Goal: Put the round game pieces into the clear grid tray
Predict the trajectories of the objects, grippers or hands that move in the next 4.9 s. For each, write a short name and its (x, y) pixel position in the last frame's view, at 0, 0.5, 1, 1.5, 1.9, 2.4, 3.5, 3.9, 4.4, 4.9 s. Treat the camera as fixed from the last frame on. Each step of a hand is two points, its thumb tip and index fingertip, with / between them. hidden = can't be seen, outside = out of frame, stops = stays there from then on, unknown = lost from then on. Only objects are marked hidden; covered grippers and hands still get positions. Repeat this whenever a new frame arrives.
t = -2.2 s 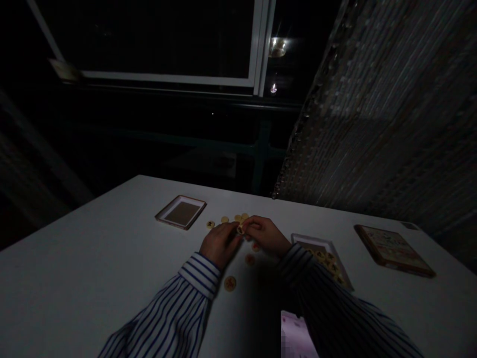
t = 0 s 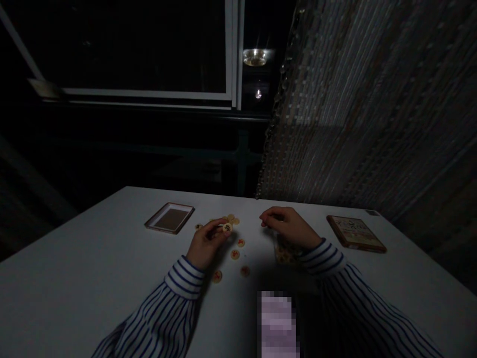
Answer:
round wooden game piece with black character: (227, 228) (254, 233) (268, 233) (272, 240) stops
left hand: (232, 232)/(229, 222) (259, 237)/(256, 227) (273, 236)/(270, 227) (278, 245)/(267, 235) (276, 245)/(267, 237) (274, 242)/(268, 236) (271, 241)/(267, 235) (269, 241)/(268, 235) (270, 241)/(270, 236) (274, 244)/(267, 236)
right hand: (265, 218)/(260, 220) (287, 221)/(280, 222) (289, 222)/(283, 224) (279, 236)/(273, 236) stops

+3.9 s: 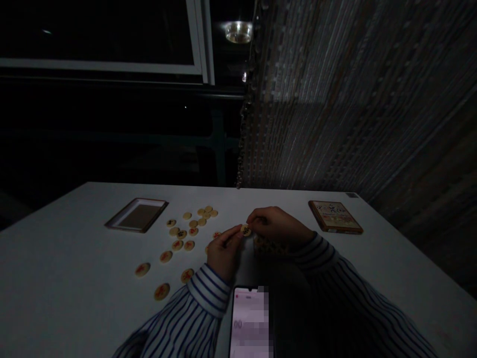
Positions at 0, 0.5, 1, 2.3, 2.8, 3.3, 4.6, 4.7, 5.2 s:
round wooden game piece with black character: (246, 231) (247, 232) (246, 230) (247, 232) (247, 229) (245, 231) (261, 219) (261, 219) (260, 224)
right hand: (251, 226)/(247, 227) (252, 227)/(246, 228) (251, 225)/(247, 226) (252, 226)/(247, 228) (252, 225)/(247, 226) (251, 229)/(246, 227) (260, 223)/(259, 217) (259, 224)/(260, 220) (259, 228)/(262, 228)

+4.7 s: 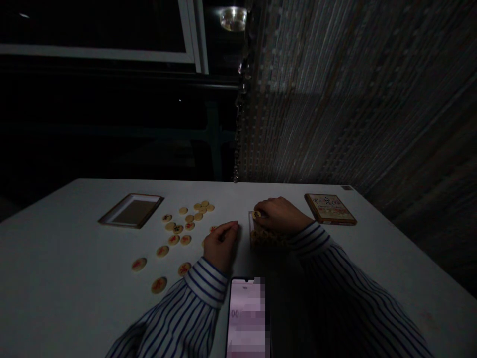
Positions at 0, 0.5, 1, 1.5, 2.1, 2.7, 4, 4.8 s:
left hand: (238, 226)/(238, 224) (238, 227)/(238, 224) (238, 227)/(238, 224) (239, 227)/(239, 225) (239, 227)/(239, 225) (239, 227)/(239, 225) (186, 217)/(185, 212) (186, 223)/(187, 215)
right hand: (256, 217)/(257, 214) (255, 221)/(259, 222) (259, 222)/(257, 222) (259, 225)/(257, 224) (260, 225)/(256, 226) (260, 210)/(257, 209) (224, 205)/(221, 202) (197, 220)/(194, 222)

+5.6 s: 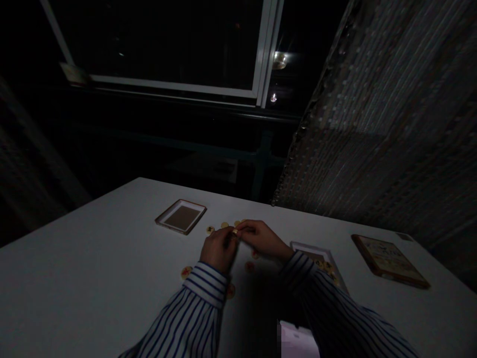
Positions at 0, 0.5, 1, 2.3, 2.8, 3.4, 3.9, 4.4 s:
round wooden game piece with black character: (236, 232) (237, 232) (237, 232) (256, 245) (259, 246) (269, 246) (290, 239) (295, 254)
left hand: (235, 238)/(235, 229) (238, 236)/(237, 229) (240, 236)/(237, 229) (260, 246)/(257, 239) (264, 249)/(257, 242) (275, 249)/(267, 241) (296, 244)/(289, 236) (299, 257)/(292, 249)
right hand: (238, 233)/(233, 233) (242, 230)/(237, 230) (242, 230)/(236, 231) (270, 246)/(264, 245) (292, 250)/(284, 244) (308, 248)/(297, 240) (315, 245)/(303, 237) (310, 248)/(298, 241)

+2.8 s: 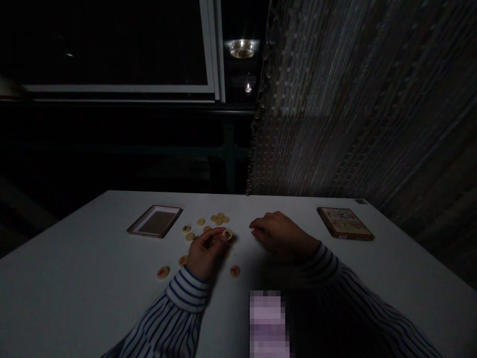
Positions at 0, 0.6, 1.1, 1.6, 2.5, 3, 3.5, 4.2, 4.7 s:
round wooden game piece with black character: (227, 235) (238, 233) (255, 223) (262, 234) (263, 235) (260, 234) (267, 225) (273, 225) (271, 228)
left hand: (228, 236)/(226, 231) (239, 234)/(235, 228) (256, 226)/(253, 220) (262, 237)/(258, 231) (264, 239)/(261, 232) (260, 238)/(257, 232) (263, 241)/(259, 234) (270, 256)/(271, 246) (270, 256)/(271, 247)
right hand: (255, 232)/(250, 228) (265, 227)/(259, 222) (271, 223)/(264, 219) (269, 226)/(262, 223) (267, 231)/(261, 232) (263, 240)/(258, 232) (268, 229)/(264, 224) (272, 227)/(271, 225) (272, 229)/(273, 229)

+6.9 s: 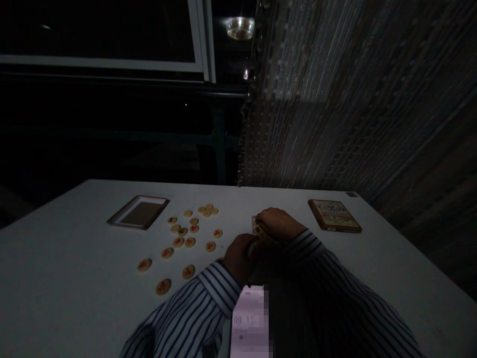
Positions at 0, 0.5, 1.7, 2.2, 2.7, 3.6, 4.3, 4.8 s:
left hand: (258, 247)/(260, 239) (258, 246)/(260, 239) (250, 239)/(252, 235) (225, 220)/(224, 219) (157, 213)/(159, 211) (164, 231)/(165, 217) (159, 229)/(163, 216) (157, 219)/(163, 215)
right hand: (261, 223)/(260, 224) (261, 224)/(260, 224) (272, 201)/(267, 200) (275, 193)/(268, 190) (254, 205)/(251, 202) (172, 218)/(177, 219) (169, 221)/(175, 218) (162, 220)/(165, 215)

